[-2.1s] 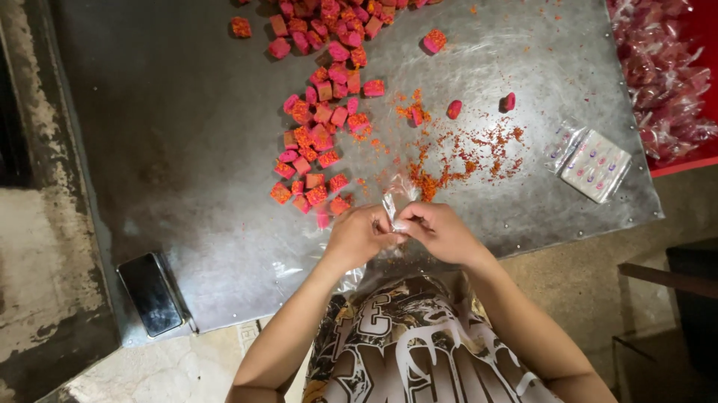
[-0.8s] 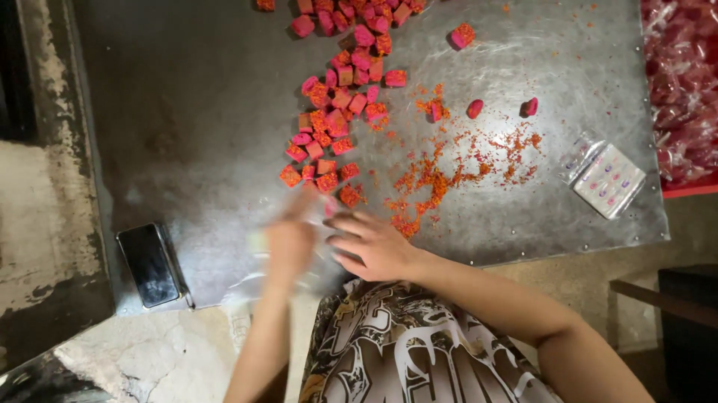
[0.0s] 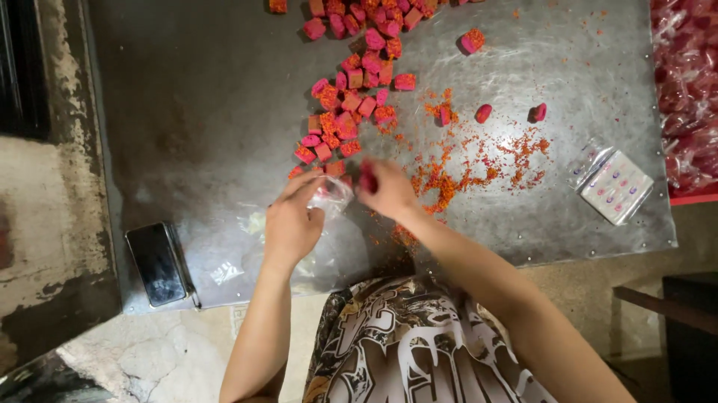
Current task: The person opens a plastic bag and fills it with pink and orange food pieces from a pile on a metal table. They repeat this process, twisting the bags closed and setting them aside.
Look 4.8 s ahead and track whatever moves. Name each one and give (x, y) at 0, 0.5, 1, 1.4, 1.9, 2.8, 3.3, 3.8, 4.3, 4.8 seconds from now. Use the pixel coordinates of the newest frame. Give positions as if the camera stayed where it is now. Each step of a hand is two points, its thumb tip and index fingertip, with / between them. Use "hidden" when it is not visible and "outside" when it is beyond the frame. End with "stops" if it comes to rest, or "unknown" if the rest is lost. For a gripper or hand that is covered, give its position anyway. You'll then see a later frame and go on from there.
clear plastic bag: (332, 196) (402, 204) (413, 206) (414, 235) (404, 228) (409, 252) (399, 224) (425, 240) (431, 213) (409, 237)
bunch of empty clear plastic bags: (264, 246) (344, 249) (353, 259) (340, 262) (362, 273) (355, 274) (327, 206) (357, 229) (358, 185) (337, 200)
handful of pink and orange food pieces: (367, 179) (421, 224) (412, 215) (415, 250) (405, 232) (412, 258) (402, 224) (427, 243) (433, 216) (411, 242)
left hand: (311, 212)/(320, 180) (390, 229)/(408, 189) (395, 216)/(411, 178) (395, 238)/(395, 213) (396, 227)/(403, 230) (395, 236)/(402, 227) (389, 209)/(397, 202) (427, 226)/(430, 219) (425, 212)/(421, 206) (410, 223)/(416, 216)
right hand: (359, 185)/(364, 158) (427, 198)/(403, 207) (408, 239)/(407, 217) (423, 218)/(426, 214) (431, 216)/(420, 213) (414, 252)/(412, 249) (394, 205)/(391, 206) (428, 209)/(425, 214) (481, 214)/(476, 205) (420, 211)/(416, 216)

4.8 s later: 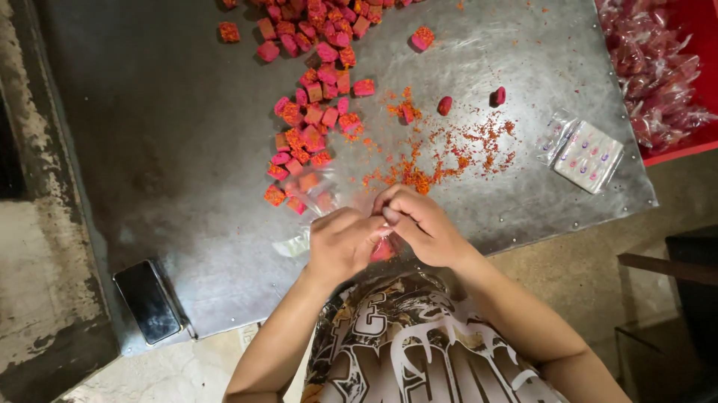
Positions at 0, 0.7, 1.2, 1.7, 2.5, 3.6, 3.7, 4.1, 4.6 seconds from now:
clear plastic bag: hidden (378, 225) (367, 224) (380, 213) (390, 235) (383, 198) (380, 197) (375, 216) (364, 215)
bunch of empty clear plastic bags: (305, 218) (363, 270) (361, 280) (335, 285) (353, 279) (359, 272) (351, 277) (338, 265) (318, 279)
left hand: (381, 229)/(384, 222) (341, 198)/(325, 177) (346, 183)/(338, 181) (347, 213)/(354, 213) (374, 224)/(370, 232) (379, 231)/(371, 229) (379, 233)/(363, 233) (360, 220)/(358, 218) (378, 247)/(389, 222)
right hand: (390, 216)/(388, 221) (490, 199)/(499, 164) (380, 208)/(384, 205) (418, 189)/(411, 180) (387, 213)/(384, 211) (386, 230)/(381, 221) (378, 229)/(377, 232) (383, 233)/(383, 210) (386, 267)/(383, 257)

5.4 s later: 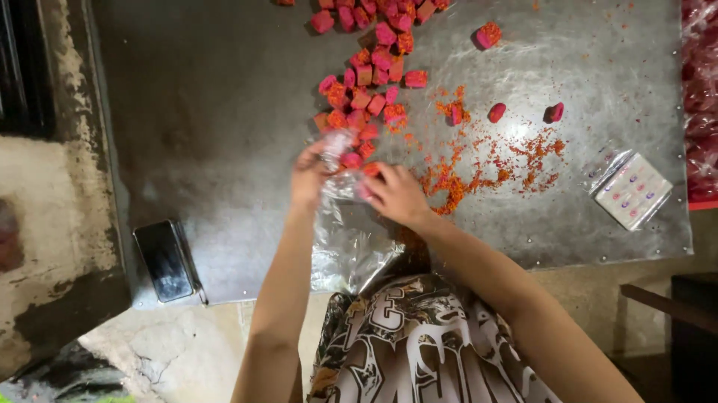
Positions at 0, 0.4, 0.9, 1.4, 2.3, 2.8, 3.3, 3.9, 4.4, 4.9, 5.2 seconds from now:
clear plastic bag: (340, 150) (340, 117) (430, 206) (418, 193) (437, 183) (401, 227) (417, 217) (440, 233) (701, 145) hidden hidden
bunch of empty clear plastic bags: (329, 229) (270, 192) (327, 235) (327, 221) (350, 260) (370, 259) (349, 195) (364, 208) (232, 175) (277, 274) (281, 276)
handful of pink and orange food pieces: (366, 181) (469, 185) (439, 225) (420, 198) (442, 175) (406, 227) (421, 221) (444, 239) (697, 145) hidden hidden
left hand: (325, 168)/(323, 147) (308, 146)/(324, 109) (414, 222)/(437, 174) (406, 199)/(413, 165) (412, 207)/(417, 211) (402, 190)/(403, 199) (411, 200)/(426, 173) (449, 213)/(453, 207) (303, 177)/(308, 138) (325, 248)/(297, 232) (343, 247)/(335, 235)
right hand: (368, 194)/(363, 177) (487, 174)/(465, 169) (453, 203)/(431, 203) (416, 225)/(418, 209) (453, 198)/(444, 194) (432, 209)/(422, 207) (417, 188)/(414, 190) (455, 202)/(446, 207) (712, 180)/(714, 171) (376, 235)/(377, 222) (360, 237)/(359, 214)

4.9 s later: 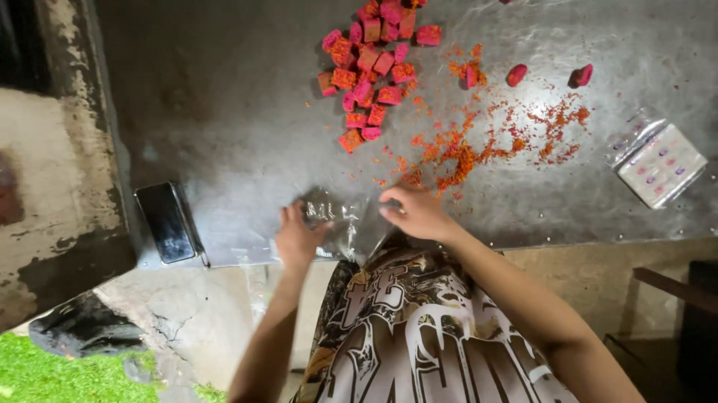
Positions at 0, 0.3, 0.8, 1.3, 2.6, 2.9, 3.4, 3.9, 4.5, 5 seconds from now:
clear plastic bag: (350, 226) (359, 220) (413, 214) (414, 180) (430, 162) (421, 187) (415, 162) (425, 149) (284, 180) (354, 193)
bunch of empty clear plastic bags: (280, 246) (283, 249) (384, 211) (335, 199) (361, 198) (324, 193) (322, 192) (310, 198) (223, 245) (275, 222)
left hand: (330, 222)/(301, 204) (347, 223)/(340, 210) (418, 151)/(396, 175) (390, 145)/(387, 135) (424, 191)/(405, 194) (396, 175)/(392, 177) (393, 185)/(413, 172) (387, 192)/(399, 157) (267, 201)/(263, 167) (335, 212)/(346, 175)
right hand: (383, 212)/(384, 199) (365, 214)/(365, 189) (410, 168)/(409, 161) (451, 161)/(455, 165) (441, 177)/(438, 178) (420, 199)/(426, 178) (421, 186)/(436, 149) (428, 202)/(424, 173) (344, 154)/(345, 123) (349, 153)/(349, 127)

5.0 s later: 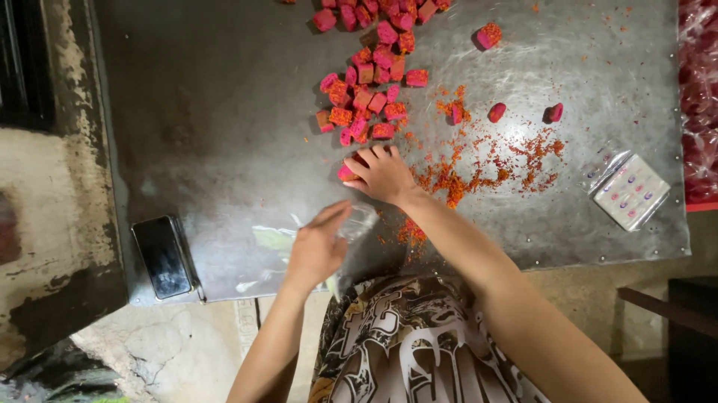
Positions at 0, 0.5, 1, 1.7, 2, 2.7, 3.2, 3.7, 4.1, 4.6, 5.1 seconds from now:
clear plastic bag: (358, 222) (370, 215) (415, 214) (395, 204) (412, 227) (423, 221) (428, 221) (411, 233) (413, 248) (412, 241) (435, 249)
bunch of empty clear plastic bags: (280, 252) (284, 250) (333, 222) (295, 205) (316, 214) (331, 200) (367, 259) (397, 275) (377, 266) (336, 229) (343, 200)
handful of pink and orange food pieces: (353, 169) (412, 202) (430, 234) (405, 210) (423, 238) (432, 233) (442, 225) (425, 239) (430, 258) (444, 259) (459, 261)
left hand: (338, 240)/(348, 205) (345, 231)/(353, 196) (393, 241)/(420, 198) (372, 210)/(384, 183) (382, 231)/(397, 224) (409, 223)/(411, 213) (409, 216)/(413, 221) (401, 201)/(400, 210) (409, 226)/(424, 185) (406, 222)/(413, 212) (431, 228)/(436, 222)
right hand: (349, 184)/(348, 160) (419, 184)/(400, 182) (443, 209)/(408, 226) (401, 232)/(417, 225) (425, 226)/(425, 224) (435, 199)/(432, 190) (448, 217)/(439, 216) (437, 220)/(431, 221) (412, 213)/(408, 208) (416, 213)/(415, 209) (438, 222)/(431, 227)

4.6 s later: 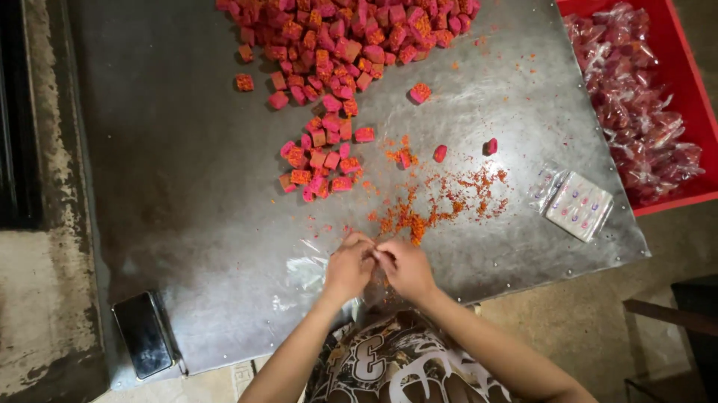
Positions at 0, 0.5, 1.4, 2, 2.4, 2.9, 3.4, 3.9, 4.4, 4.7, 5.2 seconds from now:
clear plastic bag: (379, 280) (396, 283) hidden hidden hidden hidden hidden hidden hidden hidden hidden
clear plastic bag: hidden hidden (383, 286) (392, 282) (398, 259) (405, 274) (414, 268) (398, 229) (396, 255) (388, 286) (388, 280)
bunch of empty clear plastic bags: (305, 280) (300, 250) (369, 298) (397, 310) (374, 301) (335, 311) (347, 309) (352, 301) (340, 308) (347, 321) (346, 322)
left hand: (371, 262)/(376, 252) (386, 263)/(389, 257) (378, 245)/(363, 244) (384, 247)/(379, 233) (366, 239)/(341, 252) (368, 250)/(366, 231) (372, 250)/(365, 263) (381, 262)/(376, 260) (377, 254)/(366, 254) (383, 255)/(378, 266) (368, 246)/(368, 256)
right hand: (377, 252)/(377, 249) (398, 257)/(393, 263) (385, 286)/(388, 263) (395, 246)/(393, 249) (419, 220)/(418, 225) (408, 244)/(401, 234) (405, 231)/(410, 234) (382, 255)/(383, 250) (400, 232)/(408, 247) (388, 241)/(388, 251) (386, 233)/(389, 237)

